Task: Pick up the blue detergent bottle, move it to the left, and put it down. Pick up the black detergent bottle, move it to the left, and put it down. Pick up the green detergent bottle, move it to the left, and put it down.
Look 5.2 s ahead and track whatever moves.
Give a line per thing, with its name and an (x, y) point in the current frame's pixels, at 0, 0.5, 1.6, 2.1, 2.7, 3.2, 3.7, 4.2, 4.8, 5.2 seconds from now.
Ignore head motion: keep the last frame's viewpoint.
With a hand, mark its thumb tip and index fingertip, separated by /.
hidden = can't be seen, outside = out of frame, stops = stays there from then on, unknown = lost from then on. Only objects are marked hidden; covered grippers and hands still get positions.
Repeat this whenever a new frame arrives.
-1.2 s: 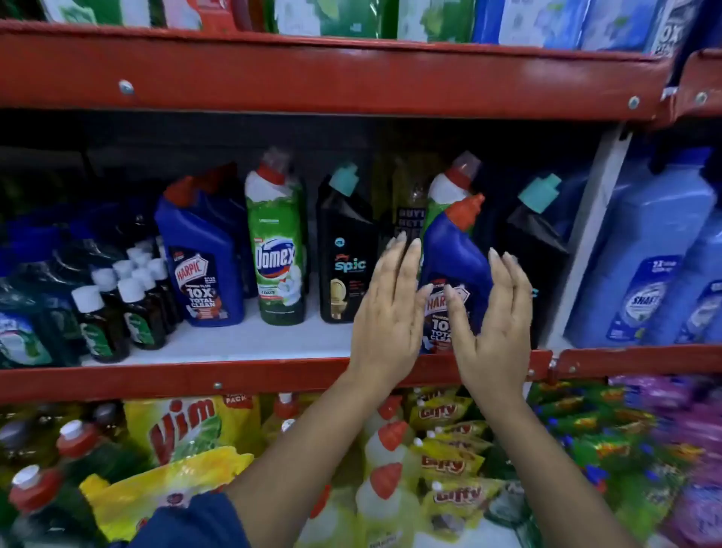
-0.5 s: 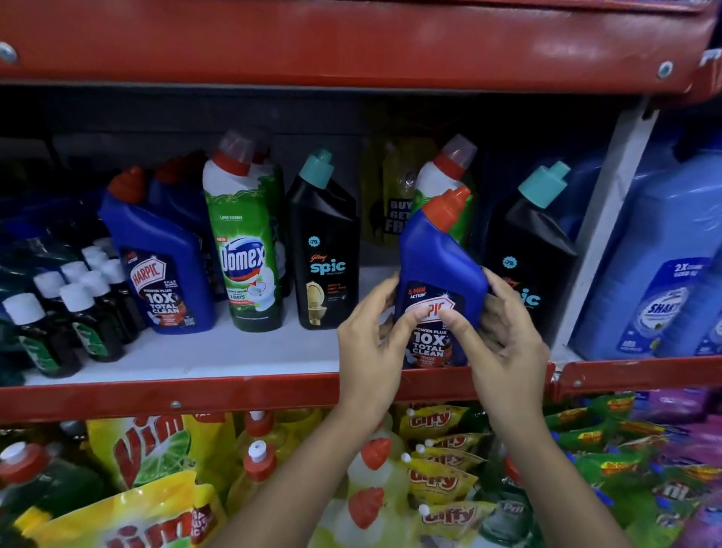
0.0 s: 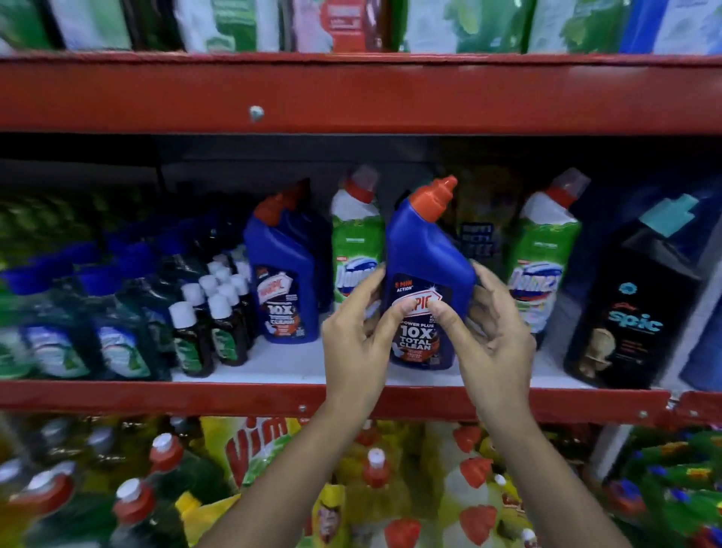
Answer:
blue Harpic bottle with orange cap: (426, 284) (273, 291) (269, 303) stops
black Spic bottle with teal cap: (634, 308) (634, 308) (634, 308) (634, 308) (636, 304) (537, 292) (452, 296) stops
green Domex bottle with red cap: (538, 262) (538, 262) (538, 262) (538, 262) (538, 262) (538, 262) (538, 262) (538, 262) (539, 266) (579, 274)
left hand: (406, 299)/(387, 261) (254, 304)/(240, 270) (414, 328)/(391, 275) (611, 338)/(583, 285) (611, 331)/(615, 301) (520, 327)/(513, 290) (445, 332)/(413, 299) (485, 335)/(472, 312) (520, 285)/(515, 274) (557, 296)/(544, 284)
right hand: (440, 305)/(466, 263) (285, 309)/(311, 270) (449, 338)/(491, 283) (632, 352)/(682, 305) (636, 349)/(668, 317) (551, 334)/(565, 295) (466, 335)/(478, 298) (551, 338)/(563, 310) (541, 286)/(546, 271) (584, 300)/(587, 276)

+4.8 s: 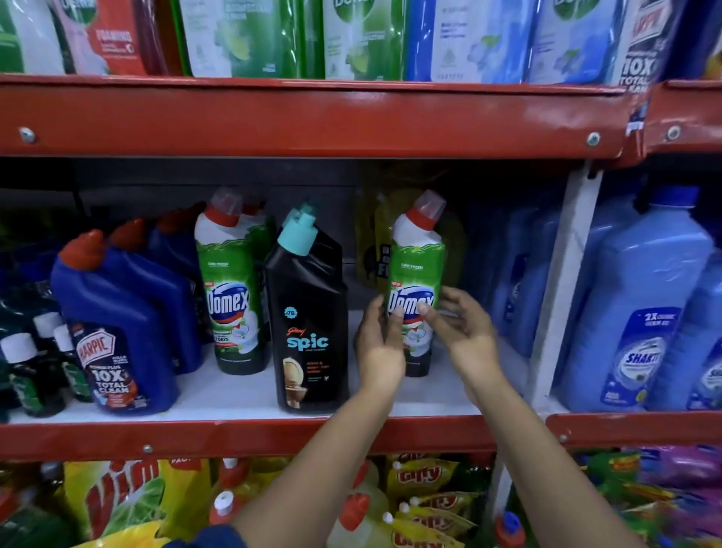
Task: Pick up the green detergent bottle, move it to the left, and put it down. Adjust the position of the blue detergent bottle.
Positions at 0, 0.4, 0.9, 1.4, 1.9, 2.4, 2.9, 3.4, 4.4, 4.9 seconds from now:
green Domex bottle with red cap: (413, 287) (438, 295) (389, 310) (192, 299) (203, 300) (209, 303) (201, 303) (201, 303) (207, 304) (206, 307)
left hand: (398, 307)/(394, 295) (423, 318)/(415, 305) (359, 354)/(353, 326) (154, 350)/(157, 320) (182, 335)/(181, 312) (192, 345)/(186, 314) (58, 353)/(58, 329) (58, 363)/(71, 331) (191, 372)/(187, 320) (188, 373)/(187, 325)
right hand: (421, 308)/(431, 291) (448, 321)/(455, 297) (395, 359)/(406, 316) (202, 346)/(230, 303) (209, 330)/(231, 298) (207, 336)/(241, 298) (128, 366)/(159, 325) (133, 366)/(164, 329) (205, 359)/(238, 320) (215, 358)/(240, 324)

